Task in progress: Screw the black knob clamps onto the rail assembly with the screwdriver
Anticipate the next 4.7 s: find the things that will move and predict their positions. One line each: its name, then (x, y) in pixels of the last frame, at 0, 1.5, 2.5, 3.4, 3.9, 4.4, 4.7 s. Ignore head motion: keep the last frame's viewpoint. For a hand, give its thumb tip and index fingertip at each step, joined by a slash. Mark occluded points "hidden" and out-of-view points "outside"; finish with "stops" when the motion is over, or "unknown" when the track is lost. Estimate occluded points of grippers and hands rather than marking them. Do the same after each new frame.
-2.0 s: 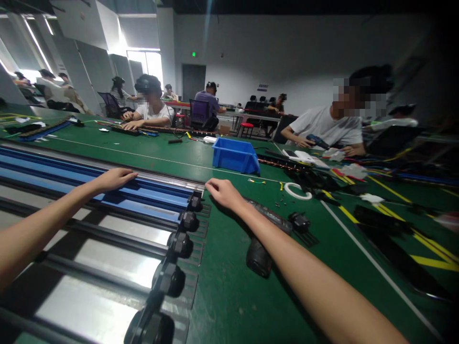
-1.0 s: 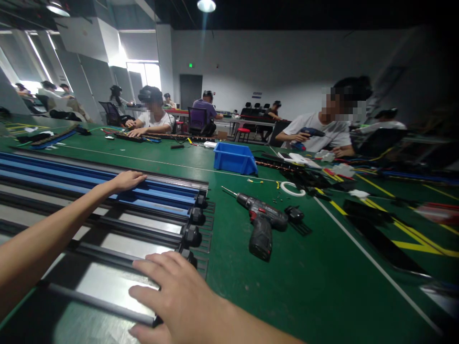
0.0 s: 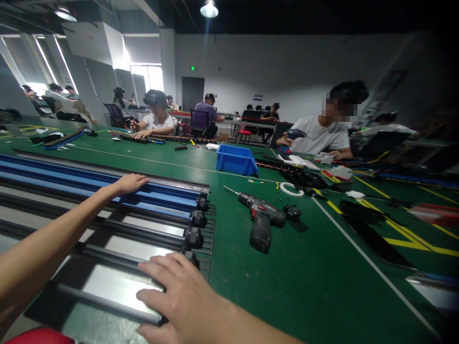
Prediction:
black knob clamp: (293, 214) (293, 214) (293, 214) (293, 214) (290, 211) (268, 180) (218, 199)
blue and silver rail assembly: (97, 220) (88, 235) (81, 235) (86, 231) stops
left hand: (149, 180)/(146, 183) (141, 191)/(144, 191) (166, 249)/(163, 253) (190, 193)/(183, 197) stops
right hand: (138, 343)/(144, 299) (200, 243)/(198, 229) (190, 260)/(196, 246) (231, 216)/(231, 217) (285, 213)/(285, 204) (262, 187)/(265, 169) (219, 204)/(216, 189)

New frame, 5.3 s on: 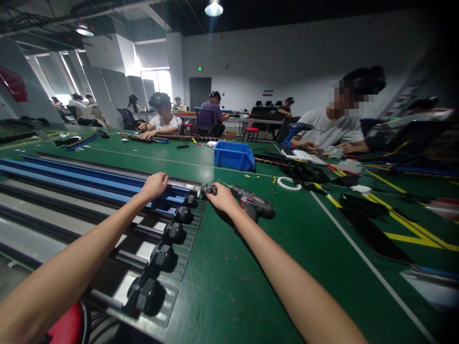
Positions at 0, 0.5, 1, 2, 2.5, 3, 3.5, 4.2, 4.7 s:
right hand: (209, 194)/(211, 186) (208, 196)/(208, 187) (204, 202)/(205, 186) (218, 183)/(218, 178) (271, 193)/(272, 192) (267, 193)/(270, 194) (256, 177)/(254, 176) (250, 178)/(248, 179) (247, 181)/(245, 184)

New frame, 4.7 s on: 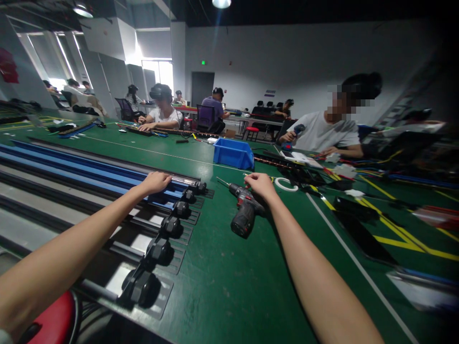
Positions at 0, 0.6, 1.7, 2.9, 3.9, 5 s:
small metal screw: (245, 175) hidden hidden hidden hidden (216, 176)
right hand: (246, 179)/(245, 182) (221, 175)/(219, 175) (215, 177)/(214, 179) (216, 176)/(217, 177) (216, 174)/(218, 177) (238, 204)/(248, 224)

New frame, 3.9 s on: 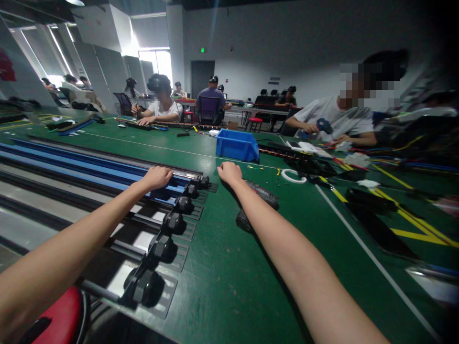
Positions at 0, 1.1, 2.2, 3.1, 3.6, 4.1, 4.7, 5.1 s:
black and red cordless drill: (256, 199) (258, 199) (308, 199) (309, 217) (291, 214) (279, 189) (275, 171) (271, 168)
small metal screw: hidden (219, 169) (249, 148) (226, 141) (227, 153) (217, 156) (218, 159) (221, 162)
left hand: (174, 172)/(169, 178) (173, 173)/(169, 178) (173, 173)/(169, 177) (173, 173)/(169, 177) (174, 173)/(170, 177) (174, 173)/(169, 178) (176, 172)/(172, 175) (203, 175)/(201, 175)
right hand: (219, 168)/(221, 171) (244, 198)/(254, 218) (289, 187)/(267, 185) (273, 199)/(256, 188) (264, 203)/(257, 189) (265, 185)/(255, 182) (259, 179)/(256, 183) (260, 182)/(256, 184)

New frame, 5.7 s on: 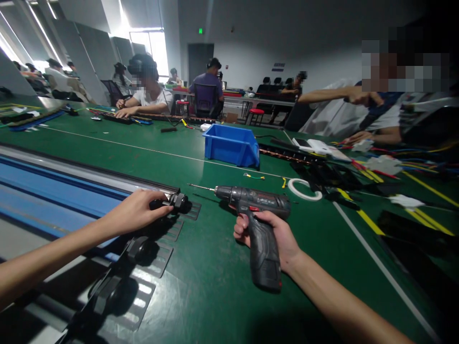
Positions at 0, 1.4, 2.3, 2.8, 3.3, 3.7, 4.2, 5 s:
small metal screw: (190, 185) (181, 194) (182, 193) hidden hidden hidden (190, 194) (189, 196)
right hand: (255, 212)/(246, 218) (249, 216)/(242, 225) (250, 216)/(242, 226) (249, 217)/(242, 226) (244, 216)/(240, 226) (243, 216)/(240, 228) (246, 216)/(236, 215) (255, 222)/(241, 217)

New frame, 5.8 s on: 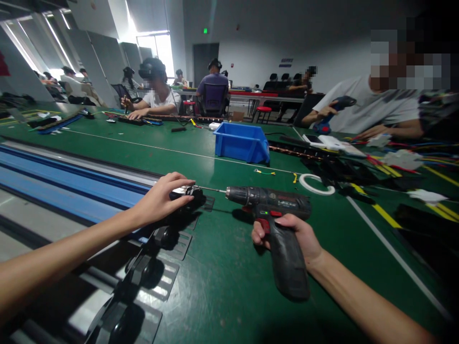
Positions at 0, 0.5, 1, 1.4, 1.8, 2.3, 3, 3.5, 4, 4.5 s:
black and red cordless drill: (279, 225) (278, 227) (279, 226) (277, 227) (278, 226) (271, 217) (271, 221) (269, 222) (269, 220) (266, 219)
left hand: (193, 198)/(198, 184) (191, 196)/(195, 194) (188, 192)/(190, 191) (186, 194)/(192, 192) (188, 196)/(194, 195) (192, 193)/(188, 184) (190, 196)/(189, 187) (190, 199)/(185, 202) (190, 199)/(182, 202) (190, 199)/(182, 199)
right hand: (276, 219)/(263, 232) (274, 222)/(256, 227) (275, 221)/(249, 216) (274, 222)/(253, 224) (272, 221)/(256, 228) (268, 207)/(250, 197) (265, 212)/(244, 205) (263, 214)/(242, 206) (261, 213)/(240, 207) (258, 213)/(239, 207)

